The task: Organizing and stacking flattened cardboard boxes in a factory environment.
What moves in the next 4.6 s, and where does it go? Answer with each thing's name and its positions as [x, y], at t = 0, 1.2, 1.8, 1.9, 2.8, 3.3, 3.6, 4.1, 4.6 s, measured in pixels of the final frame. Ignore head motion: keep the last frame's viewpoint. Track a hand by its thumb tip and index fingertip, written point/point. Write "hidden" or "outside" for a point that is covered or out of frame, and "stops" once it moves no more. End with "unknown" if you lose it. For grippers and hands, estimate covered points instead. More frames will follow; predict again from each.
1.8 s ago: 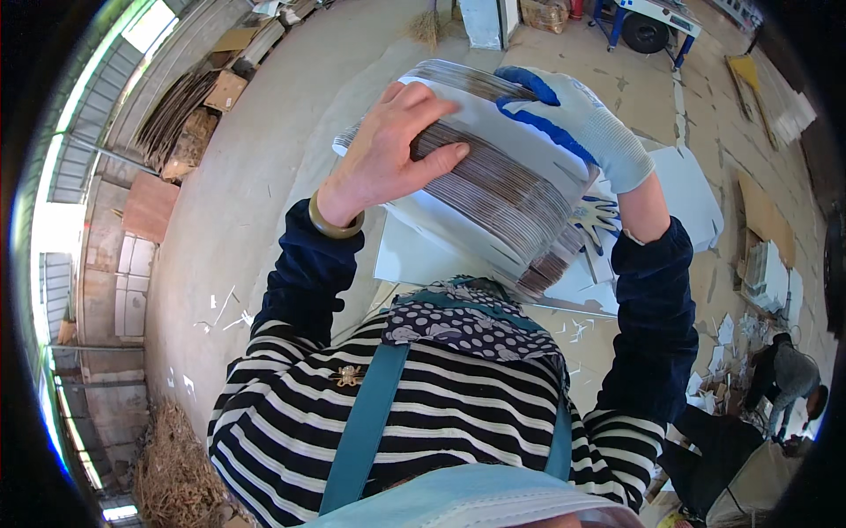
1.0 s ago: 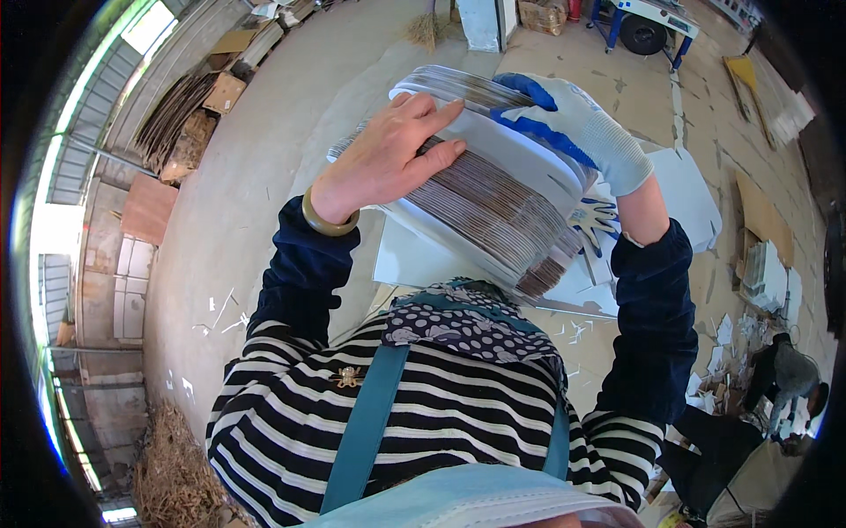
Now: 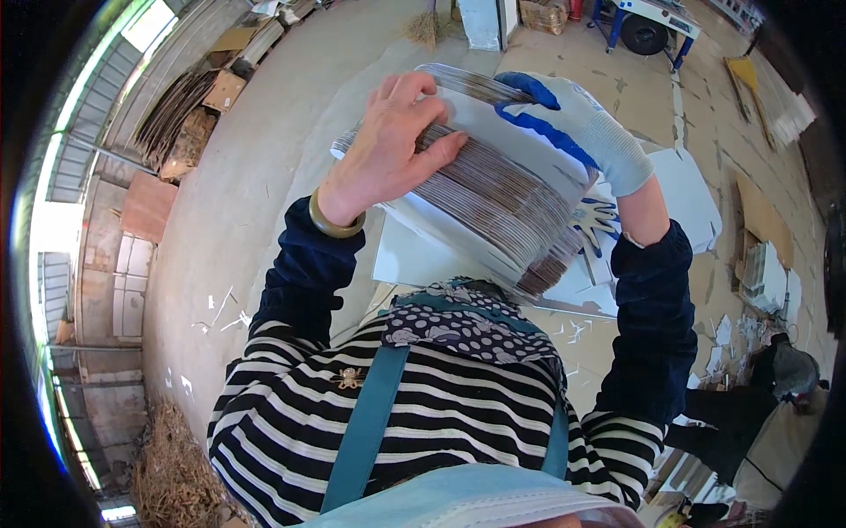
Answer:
left hand: [460, 137]/[455, 91] [468, 140]/[463, 98] [464, 135]/[463, 96] [462, 136]/[462, 97] [473, 139]/[466, 91] [467, 143]/[459, 101] [461, 145]/[454, 101] [462, 146]/[462, 93] [480, 142]/[469, 91]
right hand: [512, 118]/[506, 84] [517, 116]/[510, 82] [518, 108]/[511, 81] [519, 106]/[511, 81] [513, 109]/[508, 89] [513, 108]/[512, 85] [517, 100]/[516, 79] [515, 111]/[510, 84] [525, 120]/[511, 103]

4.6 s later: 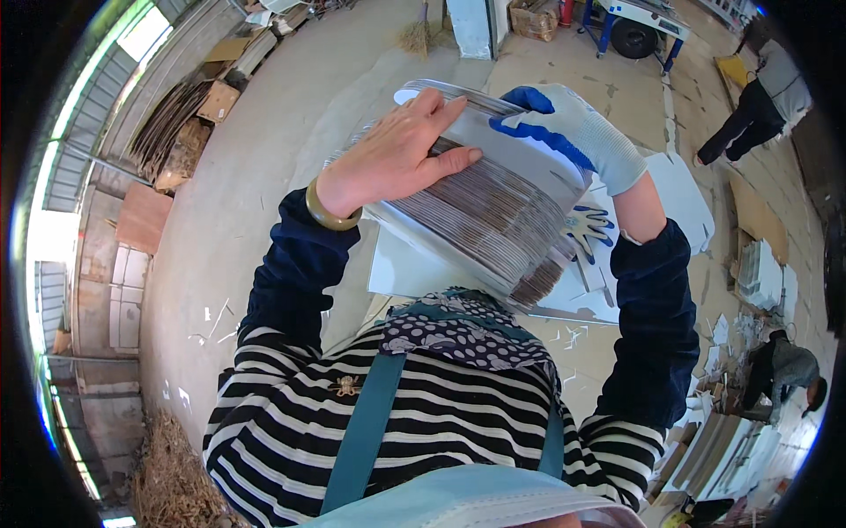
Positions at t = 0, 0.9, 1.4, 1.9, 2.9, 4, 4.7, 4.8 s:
stack of flattened white cardboard boxes: [471, 195] [467, 195] [467, 197] [465, 200] [451, 216] [428, 244] stops
left hand: [468, 155]/[457, 104] [469, 158]/[457, 108] [469, 158]/[459, 105] [466, 169]/[453, 116] [409, 167]/[416, 134] [398, 134]/[401, 118] [428, 132]/[447, 85] [413, 131]/[429, 96]
right hand: [513, 131]/[499, 115] [514, 116]/[506, 109] [520, 138]/[495, 125] [512, 135]/[497, 119] [527, 126]/[506, 112] [538, 129]/[514, 111] [540, 115]/[525, 103] [536, 111]/[527, 103]

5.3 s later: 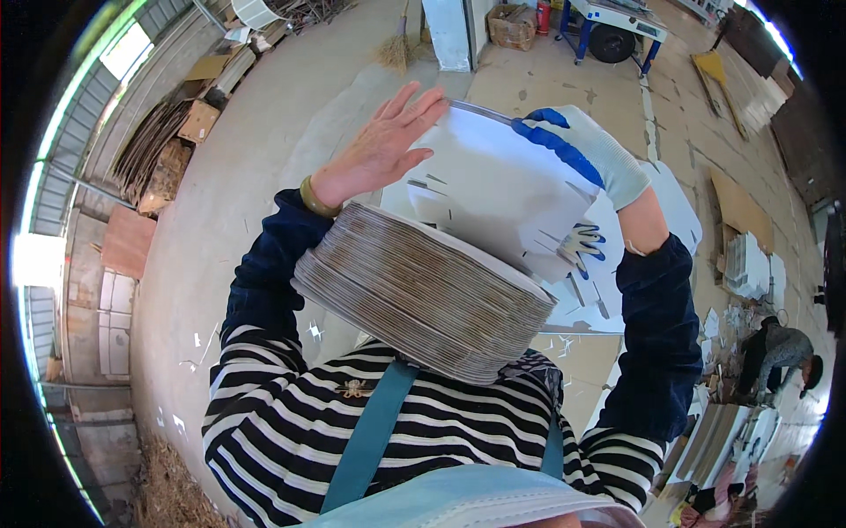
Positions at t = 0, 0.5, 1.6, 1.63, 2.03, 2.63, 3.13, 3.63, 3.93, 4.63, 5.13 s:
stack of flattened white cardboard boxes: [434, 280] [431, 280] [429, 280] [430, 280] [430, 280] [430, 279] [436, 274] [407, 273] [413, 264] [424, 259] [427, 252]
left hand: [424, 153]/[447, 105] [405, 153]/[412, 135] [425, 140]/[438, 99] [424, 142]/[438, 100] [420, 146]/[431, 109] [428, 139]/[433, 100] [344, 146]/[382, 139] [353, 235]/[364, 236] [345, 252]/[354, 254] [351, 256]/[360, 258] [360, 245]/[369, 248]
right hand: [535, 141]/[516, 127] [536, 145]/[511, 130] [530, 132]/[520, 130] [529, 131]/[519, 130] [524, 130]/[521, 126] [541, 146]/[516, 127] [576, 160]/[535, 148] [566, 276]/[563, 254] [569, 274]/[569, 256] [546, 282]/[546, 265] [546, 287]/[549, 267]

